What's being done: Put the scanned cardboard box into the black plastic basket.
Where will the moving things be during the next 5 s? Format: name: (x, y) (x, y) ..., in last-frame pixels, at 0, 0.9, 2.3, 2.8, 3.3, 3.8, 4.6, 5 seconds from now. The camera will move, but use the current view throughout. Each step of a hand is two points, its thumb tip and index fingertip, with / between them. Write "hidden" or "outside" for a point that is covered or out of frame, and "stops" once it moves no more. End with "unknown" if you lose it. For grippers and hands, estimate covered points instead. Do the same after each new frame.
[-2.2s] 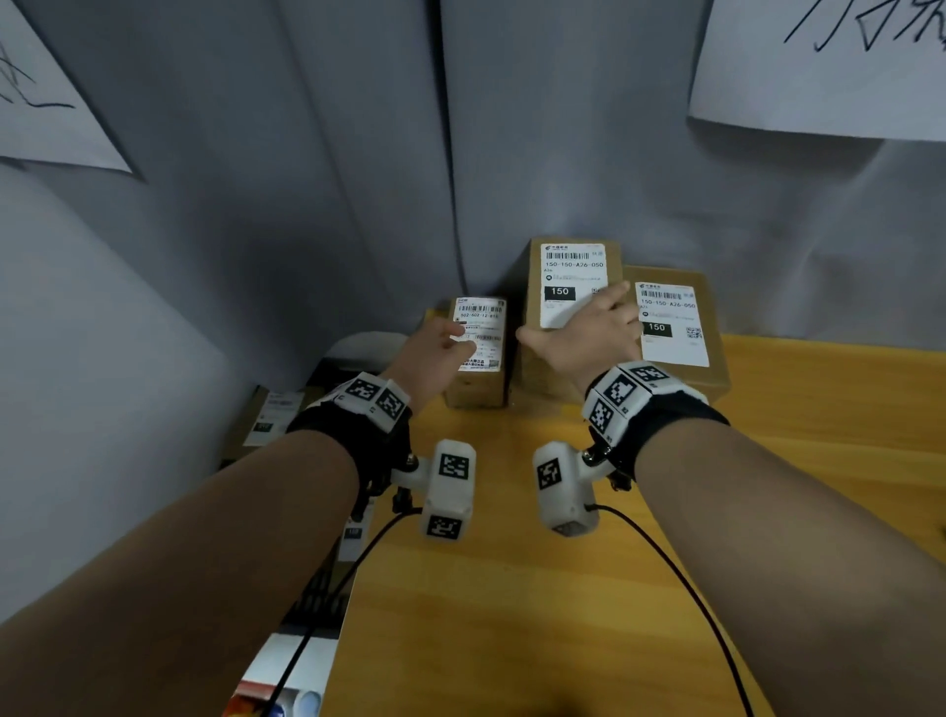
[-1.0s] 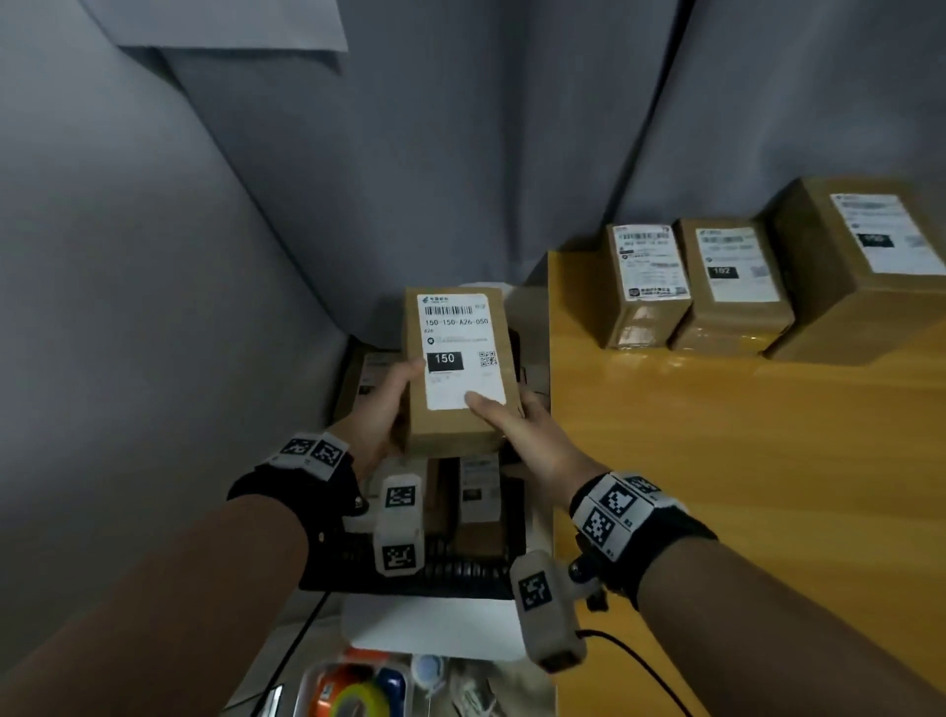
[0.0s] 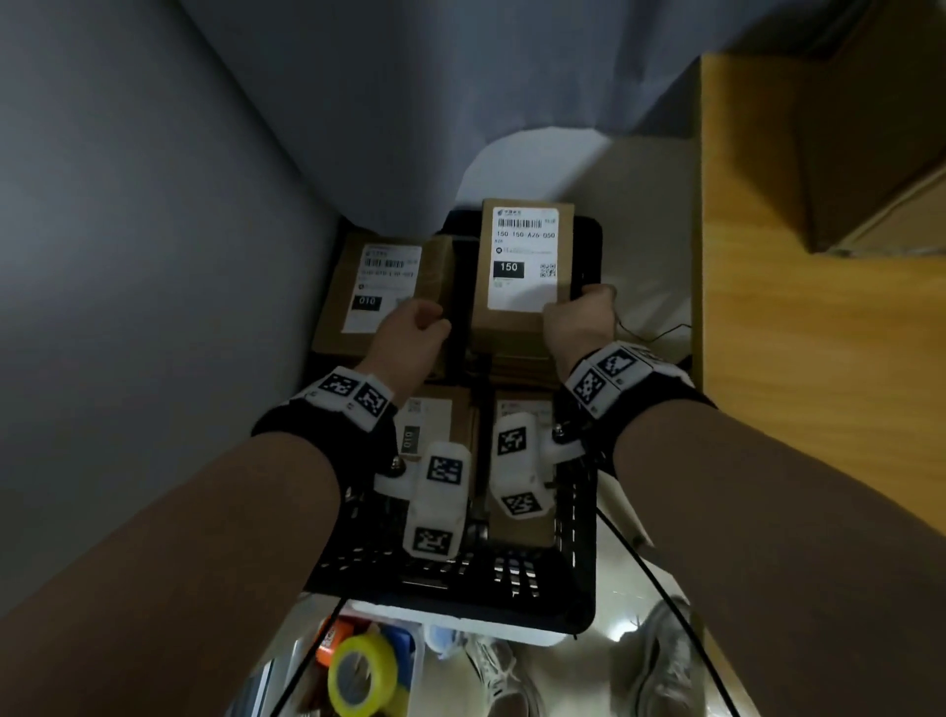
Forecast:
large cardboard box labeled 150: outside outside outside hidden (582, 284) (514, 443) (504, 454) (510, 448)
left hand: (444, 318)/(438, 307) outside outside unknown

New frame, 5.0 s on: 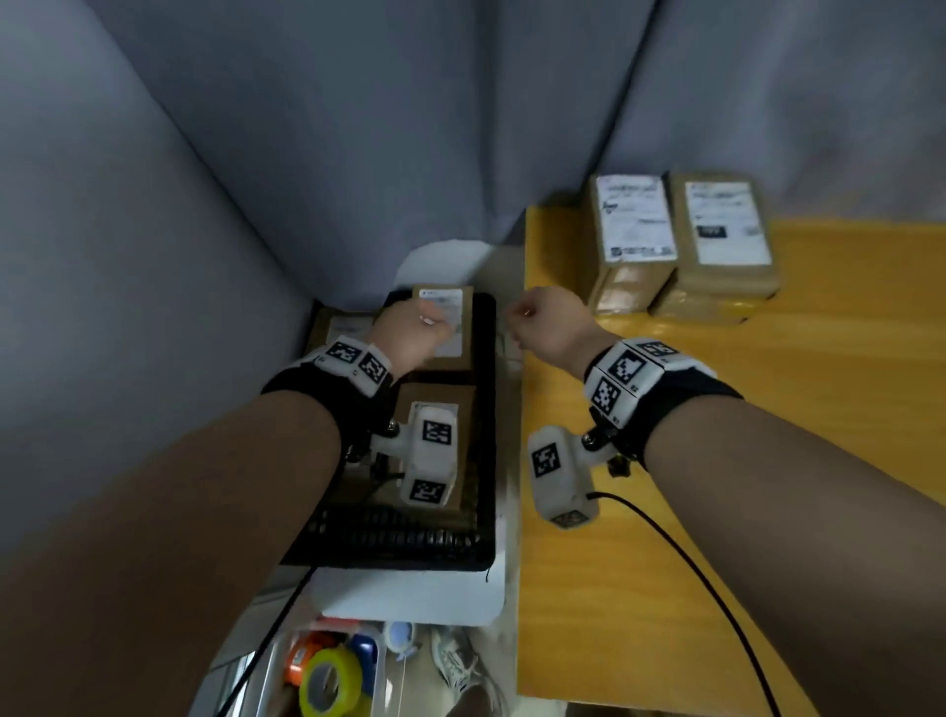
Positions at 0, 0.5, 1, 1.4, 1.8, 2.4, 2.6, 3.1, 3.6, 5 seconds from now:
small cardboard box with white label: (630, 241) (630, 241) (632, 231) (618, 227) (492, 261) (350, 407) (319, 477) (322, 495) (341, 490) hidden
left hand: (451, 329)/(450, 331) (653, 256)/(595, 231) (688, 252)/(591, 197) (658, 263)/(565, 225) (514, 301)/(430, 257) (329, 373)/(314, 372) (302, 443)/(276, 441) (298, 466)/(294, 475) (322, 475)/(297, 493) (616, 260)/(591, 254)
right hand: (513, 315)/(507, 331) (795, 248)/(765, 253) (793, 233)/(764, 238) (748, 248)/(722, 254) (550, 255)/(575, 243) (374, 385)/(388, 377) (386, 417)/(384, 419) (402, 433)/(400, 427) (406, 450)/(404, 438) (786, 268)/(762, 272)

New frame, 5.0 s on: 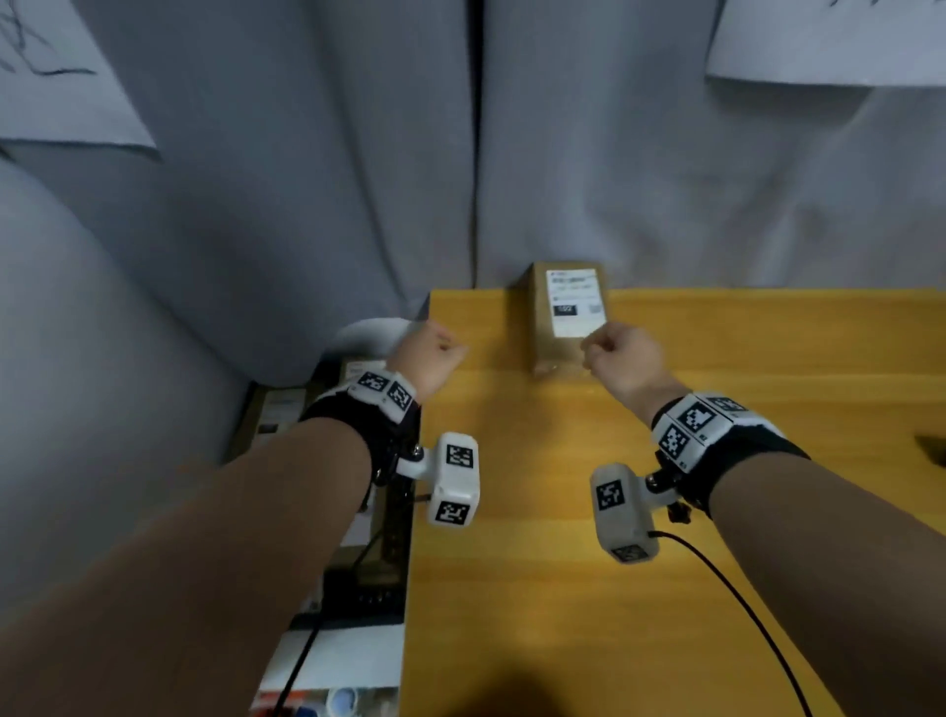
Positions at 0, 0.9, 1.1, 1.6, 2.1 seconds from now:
cardboard box labeled 102: (571, 315) (567, 335) (518, 337) (311, 423) (263, 497)
left hand: (463, 345)/(452, 339) (565, 358)/(525, 355) (517, 356)/(476, 350) (262, 410)/(263, 422) (217, 476)/(219, 499)
right hand: (591, 346)/(579, 347) (601, 333)/(607, 353) (567, 328)/(563, 353) (399, 396)/(404, 414) (338, 446)/(348, 453)

